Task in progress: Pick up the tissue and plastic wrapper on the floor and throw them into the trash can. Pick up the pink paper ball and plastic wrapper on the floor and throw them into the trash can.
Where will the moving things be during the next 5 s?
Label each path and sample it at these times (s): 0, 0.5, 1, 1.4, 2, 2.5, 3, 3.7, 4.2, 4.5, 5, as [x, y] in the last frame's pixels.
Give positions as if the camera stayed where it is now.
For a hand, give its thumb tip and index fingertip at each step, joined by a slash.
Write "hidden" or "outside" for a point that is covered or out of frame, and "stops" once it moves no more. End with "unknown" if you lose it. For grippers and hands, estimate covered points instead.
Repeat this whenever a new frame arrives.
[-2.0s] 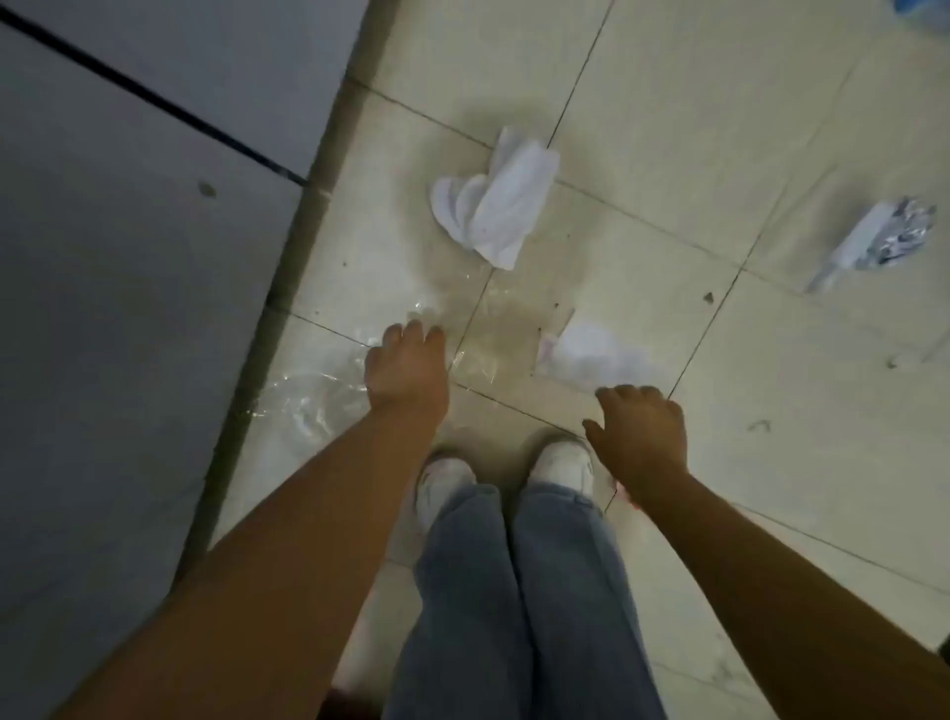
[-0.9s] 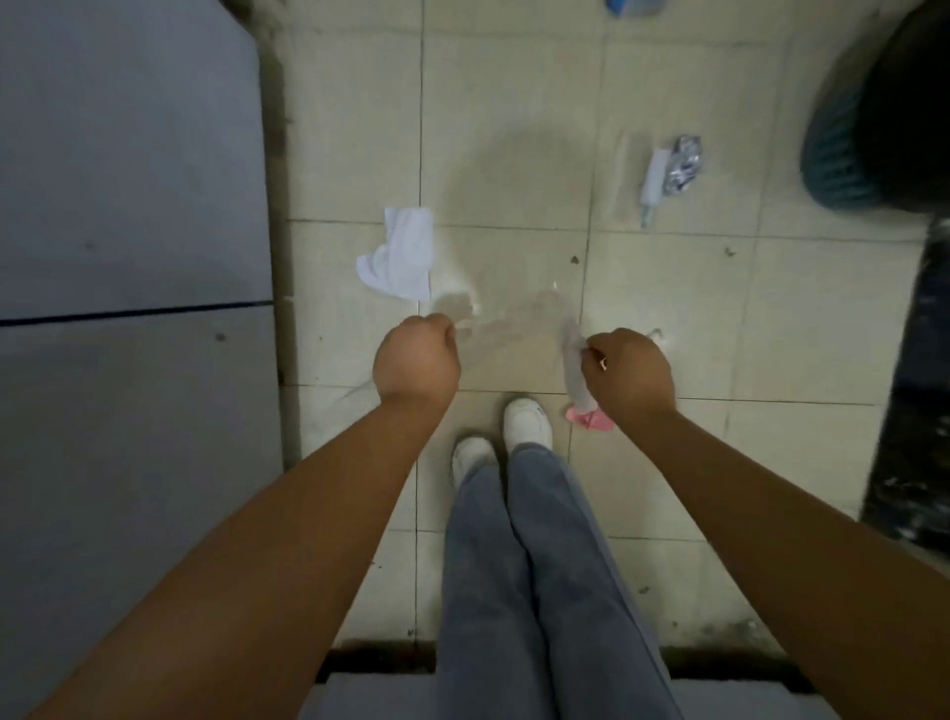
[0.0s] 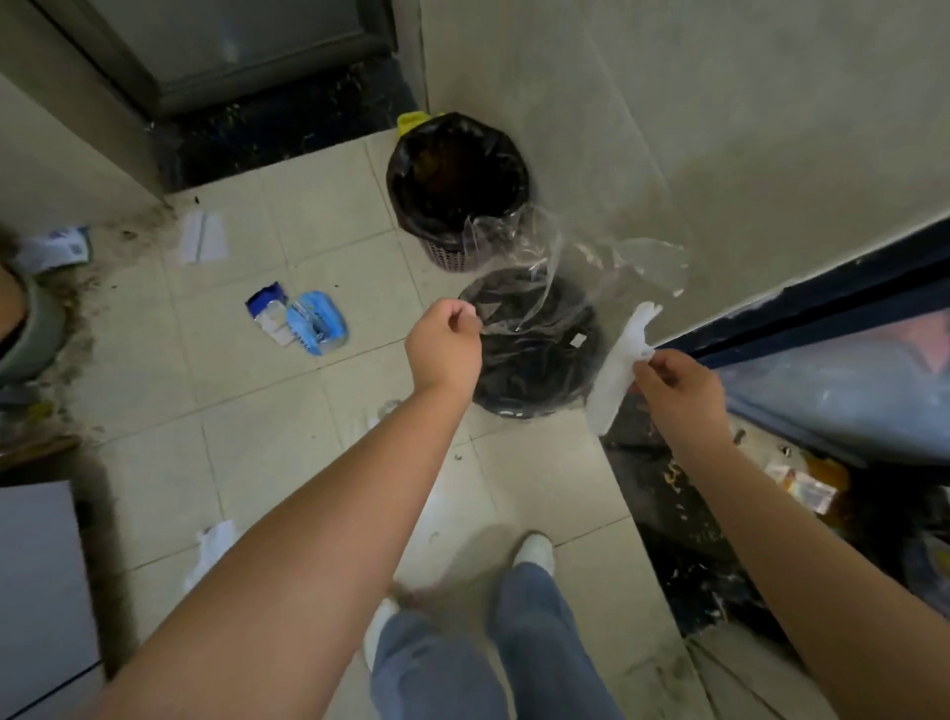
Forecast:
clear plastic film wrapper: [542, 275] [524, 271] [494, 334] hidden hidden hidden hidden hidden hidden hidden hidden
flat white tissue: [620, 368] [564, 269] [514, 356] [504, 347] [507, 354] stops
pink paper ball: [405, 625] [405, 625] [405, 625] [405, 625] [405, 625] [405, 625] [405, 625] [413, 613] [398, 574] [374, 502] [366, 525]
clear wrapper with white strip: [371, 440] [371, 440] [371, 440] [371, 440] [371, 440] [371, 440] [371, 440] [371, 440] [371, 440] [371, 440] [390, 467]
left hand: [461, 309]/[473, 315] [491, 296]/[502, 304] [480, 354]/[477, 346] [488, 352]/[487, 330] [397, 408]/[362, 383] outside outside [399, 640]/[391, 629] [381, 600]/[384, 598] [355, 525]/[360, 525] [351, 543]/[355, 545]
right hand: [640, 357]/[630, 365] [570, 269]/[572, 267] [519, 363]/[522, 376] [509, 355]/[506, 339] [435, 378]/[418, 340] [329, 710]/[333, 607] outside/[330, 686] [387, 563]/[385, 534] [395, 530]/[392, 510] [375, 474]/[373, 447] [409, 486]/[411, 490]

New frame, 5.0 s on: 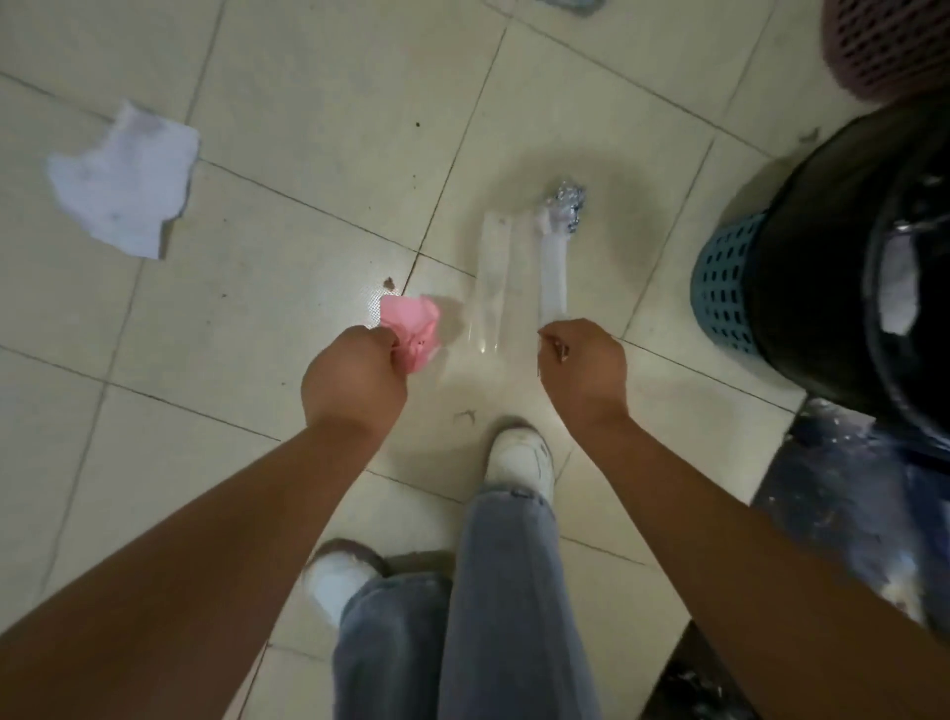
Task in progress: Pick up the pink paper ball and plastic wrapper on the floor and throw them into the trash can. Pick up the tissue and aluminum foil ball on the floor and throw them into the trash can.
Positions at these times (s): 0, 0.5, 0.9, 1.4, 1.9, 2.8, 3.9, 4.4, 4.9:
pink paper ball: [410, 328] [925, 298] outside [867, 211] stops
clear wrapper with white strip: [527, 279] outside outside outside stops
crumpled white tissue: [128, 178] [128, 178] [128, 178] [128, 178] [128, 178] [128, 178] [109, 163] [282, 138] [431, 156]
aluminum foil ball: [566, 206] [566, 206] [566, 206] [566, 206] [566, 206] [566, 206] [566, 206] [566, 206] [543, 214]
left hand: [389, 343]/[388, 350] outside outside outside unknown
right hand: [556, 338]/[545, 345] outside outside outside unknown

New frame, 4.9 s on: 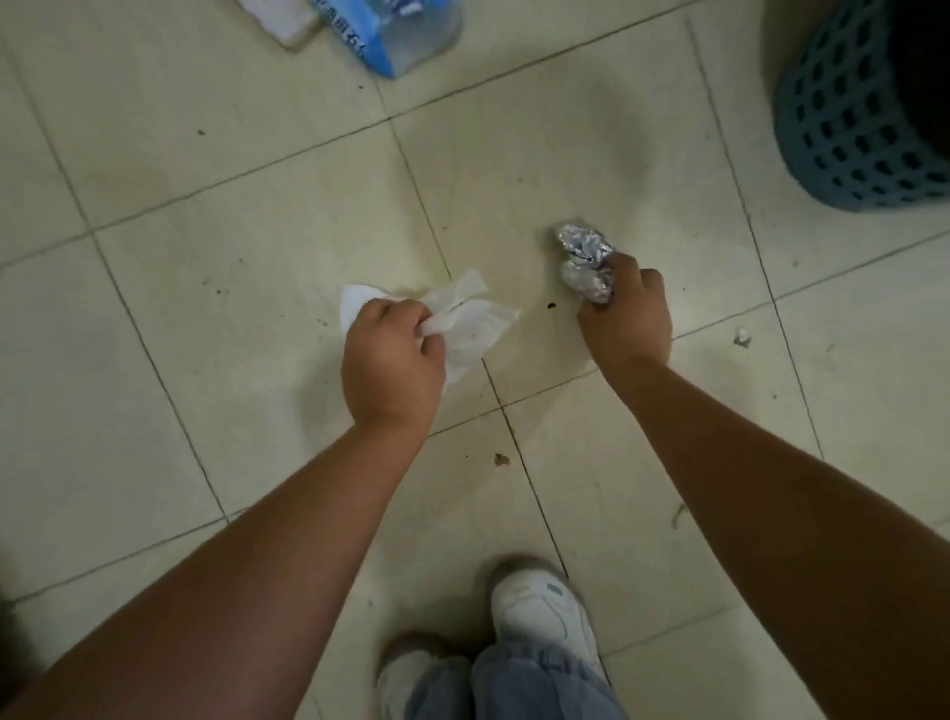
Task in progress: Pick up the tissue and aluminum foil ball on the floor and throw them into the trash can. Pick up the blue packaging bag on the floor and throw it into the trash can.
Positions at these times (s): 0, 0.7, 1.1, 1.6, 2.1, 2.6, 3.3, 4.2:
light blue packaging bag: [389, 30] [389, 30] [389, 30] [389, 30] [389, 30] [394, 29] outside outside

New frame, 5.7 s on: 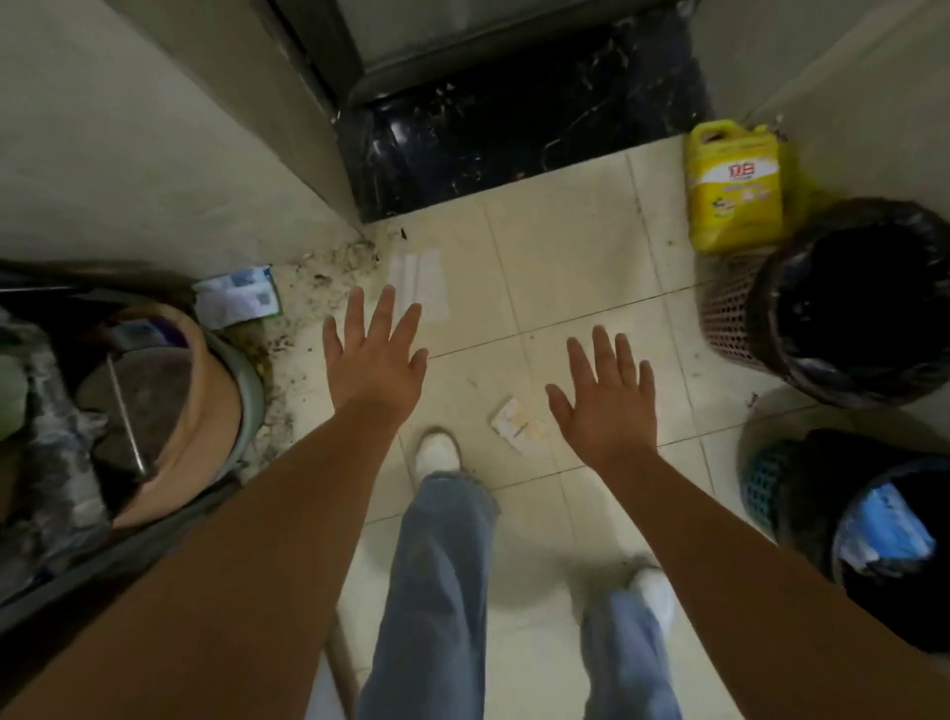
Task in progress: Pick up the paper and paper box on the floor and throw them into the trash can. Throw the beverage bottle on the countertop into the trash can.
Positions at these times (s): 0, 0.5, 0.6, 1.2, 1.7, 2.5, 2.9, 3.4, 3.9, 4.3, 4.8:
folded white paper: [419, 284] [419, 284] [419, 284] [418, 287] [540, 219] outside outside [877, 502] stops
flat cream paper box: [518, 425] [518, 425] [518, 425] [500, 408] [596, 316] outside [914, 607] [860, 564] stops
left hand: [420, 339]/[407, 288] [398, 338]/[388, 312] [404, 338]/[394, 324] [404, 316]/[396, 320] [551, 247]/[543, 247] outside outside outside unknown
right hand: [550, 378]/[572, 327] [501, 390]/[517, 382] [501, 406]/[508, 388] [511, 411]/[510, 396] [650, 313]/[647, 321] outside outside outside unknown

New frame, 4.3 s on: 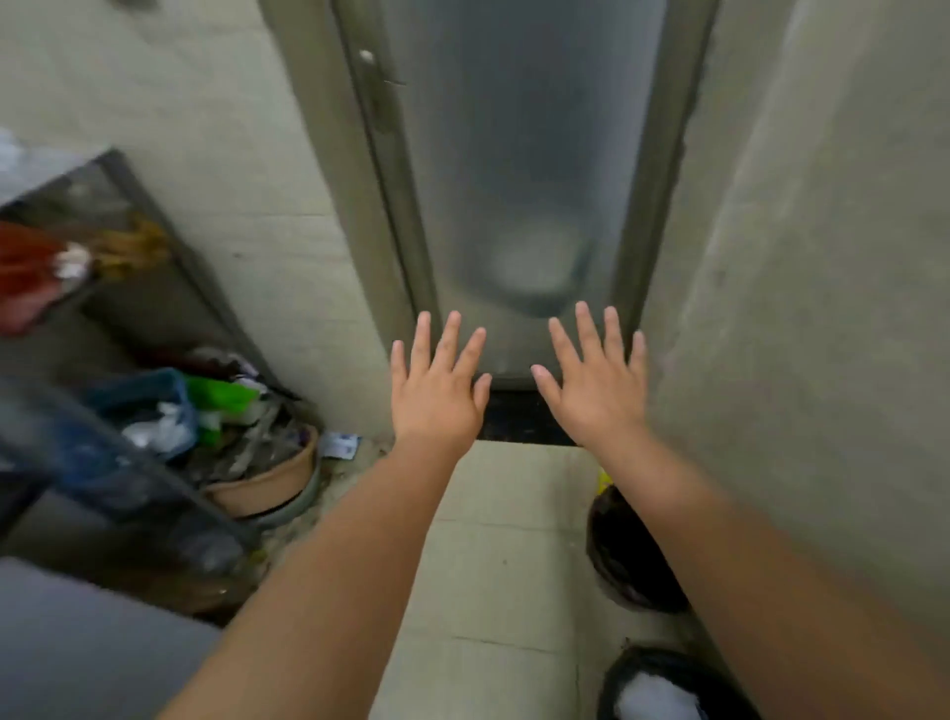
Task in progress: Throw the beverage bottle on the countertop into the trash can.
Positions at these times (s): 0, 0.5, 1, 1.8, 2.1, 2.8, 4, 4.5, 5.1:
red-labelled iced tea bottle: hidden hidden hidden hidden hidden hidden [378, 497] [590, 454] [615, 517]
white-labelled clear bottle: hidden hidden hidden hidden hidden hidden [473, 605] [684, 505] [663, 521]
right hand: [532, 363]/[551, 312] outside unknown

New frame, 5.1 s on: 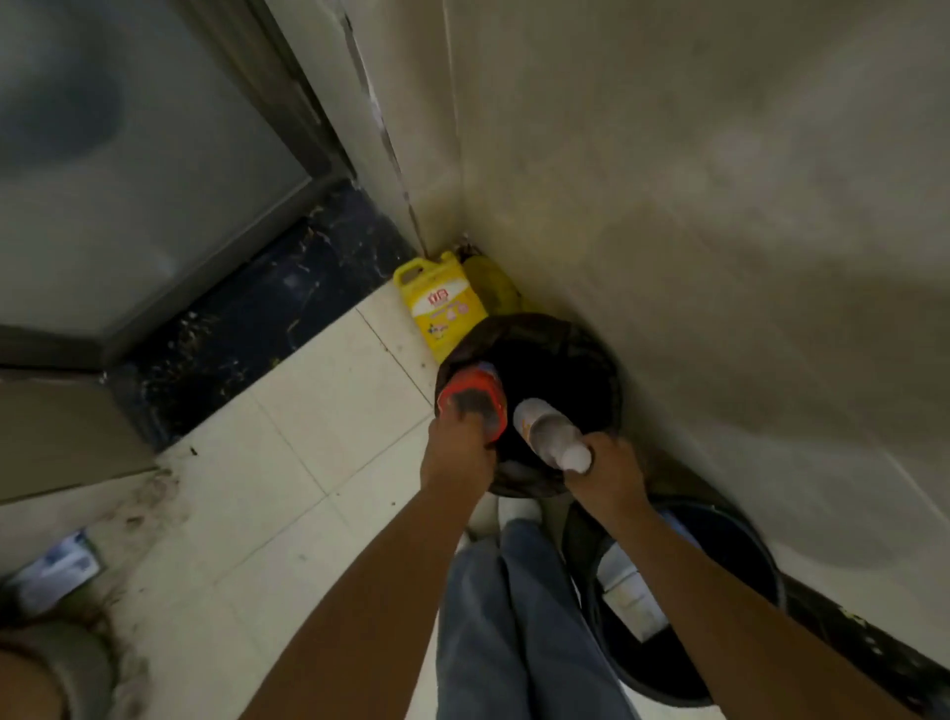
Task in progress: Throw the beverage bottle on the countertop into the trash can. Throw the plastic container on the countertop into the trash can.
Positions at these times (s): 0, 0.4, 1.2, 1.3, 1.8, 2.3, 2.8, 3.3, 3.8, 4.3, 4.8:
red-labelled iced tea bottle: [473, 401] [495, 418] [495, 418] hidden hidden hidden hidden hidden hidden hidden hidden
white-labelled clear bottle: [549, 434] [537, 414] hidden hidden hidden hidden hidden hidden hidden hidden hidden
left hand: [484, 445]/[472, 414] [444, 436]/[438, 389] unknown
right hand: [568, 477]/[577, 460] [531, 437]/[541, 411] unknown

